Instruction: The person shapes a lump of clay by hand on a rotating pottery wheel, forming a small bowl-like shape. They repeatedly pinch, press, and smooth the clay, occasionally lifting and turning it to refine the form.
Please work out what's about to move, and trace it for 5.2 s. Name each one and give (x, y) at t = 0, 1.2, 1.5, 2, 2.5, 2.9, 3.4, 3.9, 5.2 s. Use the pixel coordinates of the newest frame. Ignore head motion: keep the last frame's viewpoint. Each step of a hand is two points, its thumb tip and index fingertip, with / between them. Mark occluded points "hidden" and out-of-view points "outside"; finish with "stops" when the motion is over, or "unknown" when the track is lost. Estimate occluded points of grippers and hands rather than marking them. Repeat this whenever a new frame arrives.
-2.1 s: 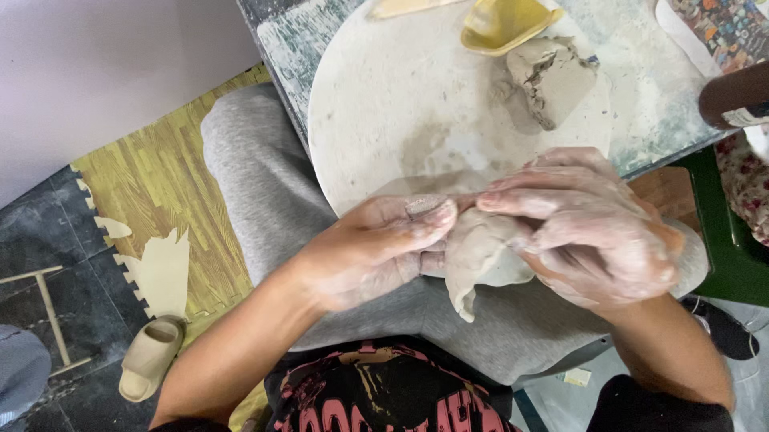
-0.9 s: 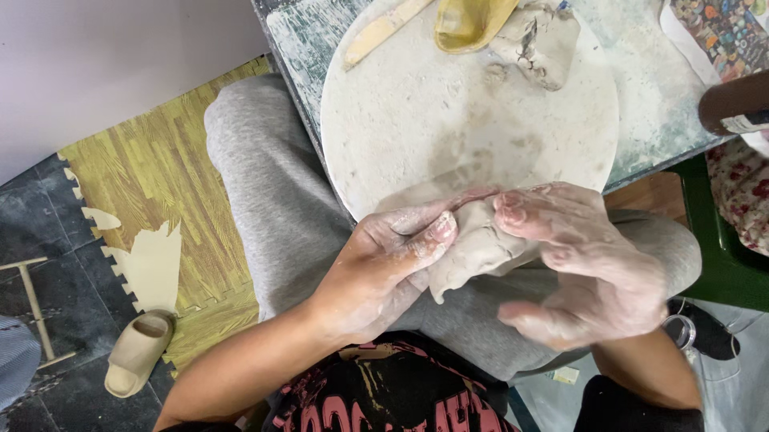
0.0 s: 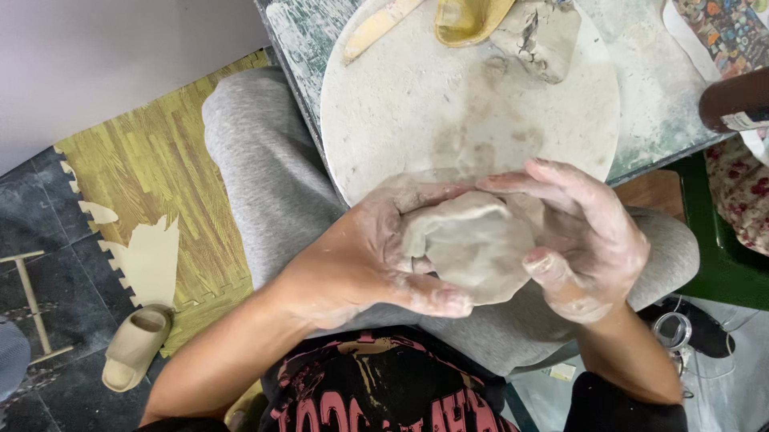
grey clay bowl-like piece: (471, 246) (509, 196) (519, 188) (501, 183) (513, 192) (502, 196) (499, 195) (487, 209) (475, 208)
left hand: (455, 303)/(471, 181) (440, 154)/(493, 149) (440, 162)/(496, 141) (423, 148)/(481, 147) (432, 168)/(480, 157) (426, 166)/(467, 159) (431, 169)/(479, 147) (422, 179)/(467, 180) (408, 161)/(459, 160)
right hand: (537, 264)/(545, 169) (463, 303)/(482, 241) (470, 346)/(486, 255) (477, 318)/(511, 228) (432, 338)/(487, 235) (435, 353)/(487, 256) (439, 334)/(481, 228) (414, 355)/(465, 232) (416, 370)/(462, 241)

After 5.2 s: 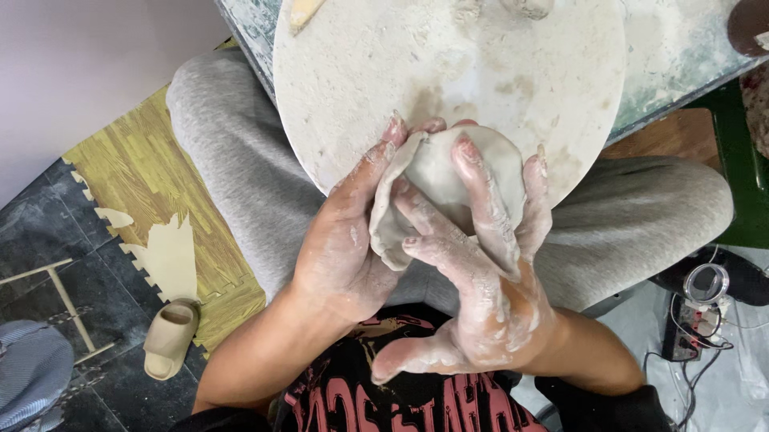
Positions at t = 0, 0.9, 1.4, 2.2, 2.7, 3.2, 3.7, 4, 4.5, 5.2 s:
grey clay bowl-like piece: (445, 190) (460, 192) (447, 154) (458, 152) (457, 156) (451, 152) (441, 150) (470, 160) (467, 157) (472, 167)
left hand: (370, 143)/(430, 136) (380, 200)/(430, 125) (409, 205)/(428, 169) (387, 209)/(408, 169) (373, 192)/(416, 166) (373, 185)/(403, 165) (365, 182)/(399, 156) (359, 179)/(413, 148) (377, 208)/(404, 179) (395, 190)/(414, 169)
right hand: (386, 375)/(428, 230) (454, 271)/(491, 204) (456, 215)/(497, 151) (425, 248)/(452, 243) (426, 269)/(443, 225) (424, 299)/(459, 219) (427, 292)/(435, 231) (444, 308)/(444, 241) (407, 300)/(424, 248) (423, 311)/(444, 241)

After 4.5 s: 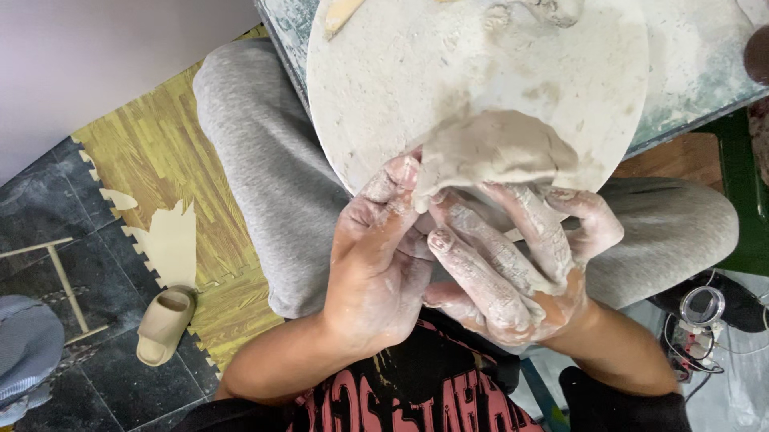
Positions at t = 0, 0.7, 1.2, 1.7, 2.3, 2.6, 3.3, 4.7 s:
grey clay bowl-like piece: (495, 162) (498, 172) (497, 160) (470, 149) (473, 192) (463, 187) (463, 192) (446, 200)
left hand: (403, 205)/(430, 180) (419, 189)/(438, 170) (415, 181)/(439, 158) (393, 172)/(414, 173) (404, 169)/(441, 147) (386, 164)/(444, 146) (399, 177)/(451, 146) (397, 173)/(445, 161)
right hand: (425, 297)/(446, 246) (441, 308)/(467, 242) (427, 302)/(454, 238) (419, 311)/(429, 245) (527, 229)/(543, 232) (519, 217)/(524, 214) (515, 203)/(512, 195) (487, 234)/(488, 211)

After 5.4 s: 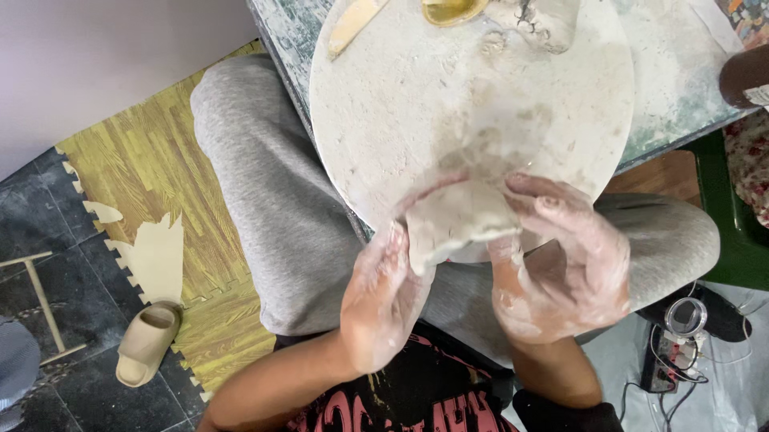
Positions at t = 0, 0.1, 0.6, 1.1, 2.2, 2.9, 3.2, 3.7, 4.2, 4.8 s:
grey clay bowl-like piece: (460, 222) (468, 238) (436, 287) (431, 331) (451, 187) (499, 202) (478, 203) (425, 198) (353, 72) (296, 33)
left hand: (400, 241)/(439, 187) (404, 260)/(451, 200) (369, 263)/(459, 248) (377, 338)/(452, 327) (421, 234)/(417, 145) (468, 270)/(488, 221) (472, 263)/(484, 227) (426, 254)/(442, 217) (278, 64)/(327, 59) (252, 32)/(270, 27)
right hand: (509, 257)/(545, 198) (502, 266)/(533, 212) (482, 349)/(557, 280) (464, 386)/(542, 349) (440, 306)/(505, 238) (507, 245)/(581, 172) (486, 230)/(532, 180) (465, 245)/(477, 213) outside outside

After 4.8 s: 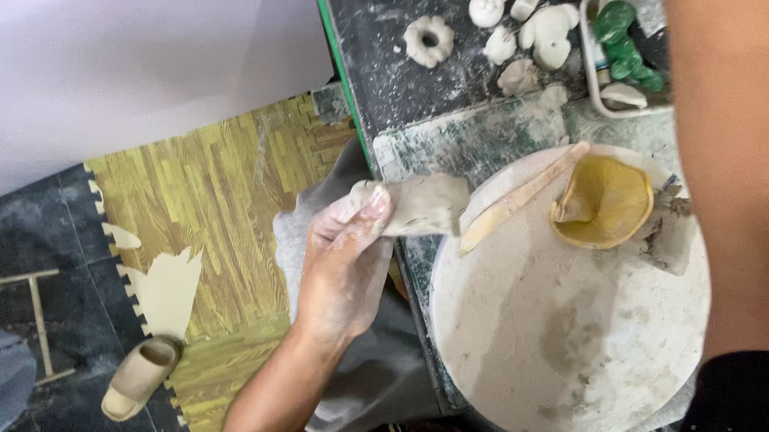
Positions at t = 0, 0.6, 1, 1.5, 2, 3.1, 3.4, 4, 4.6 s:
grey clay bowl-like piece: (418, 206) (444, 234) (533, 327) (576, 386) (572, 372) (585, 430) outside (583, 429) outside
left hand: (377, 201)/(392, 194) (409, 264)/(424, 234) (511, 402)/(521, 333) (490, 422)/(488, 392) (484, 392)/(534, 383) (496, 404)/(543, 416) (490, 411)/(554, 417) (487, 407)/(555, 415) outside
right hand: (557, 34)/(565, 4) (632, 278)/(650, 216) outside/(552, 419) outside outside/(577, 418) outside outside outside outside

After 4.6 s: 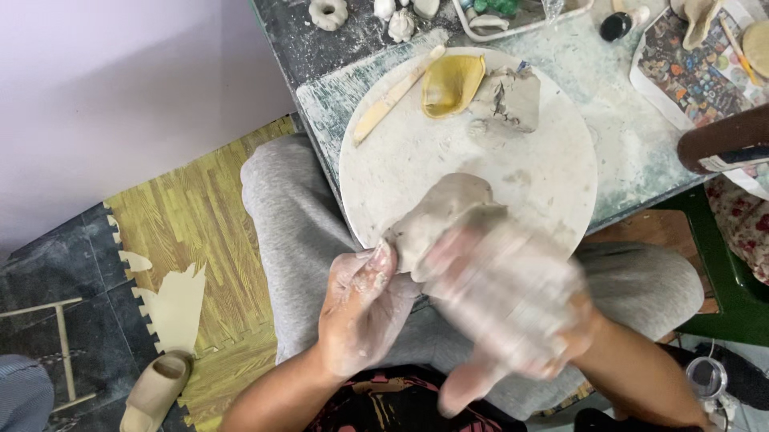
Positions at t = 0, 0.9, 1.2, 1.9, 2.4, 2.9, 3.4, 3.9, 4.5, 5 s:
grey clay bowl-like piece: (442, 222) (412, 237) (483, 278) (481, 250) (506, 229) (469, 200) (466, 213) (468, 218) (476, 214) (478, 216)
left hand: (377, 274)/(404, 275) (376, 303)/(388, 277) (487, 340)/(480, 296) (464, 308)/(470, 243) (492, 239)/(492, 226) (451, 216)/(459, 171) (445, 227)/(456, 200) (452, 227)/(456, 197) (460, 229)/(453, 184) (460, 230)/(455, 182)
right hand: (446, 421)/(431, 288) (489, 428)/(493, 267) (568, 312)/(528, 196) (495, 278)/(552, 196) (479, 261)/(593, 177) (486, 300)/(528, 208) (461, 298)/(514, 224) (447, 304)/(522, 210) (455, 315)/(546, 211) (463, 313)/(565, 210)

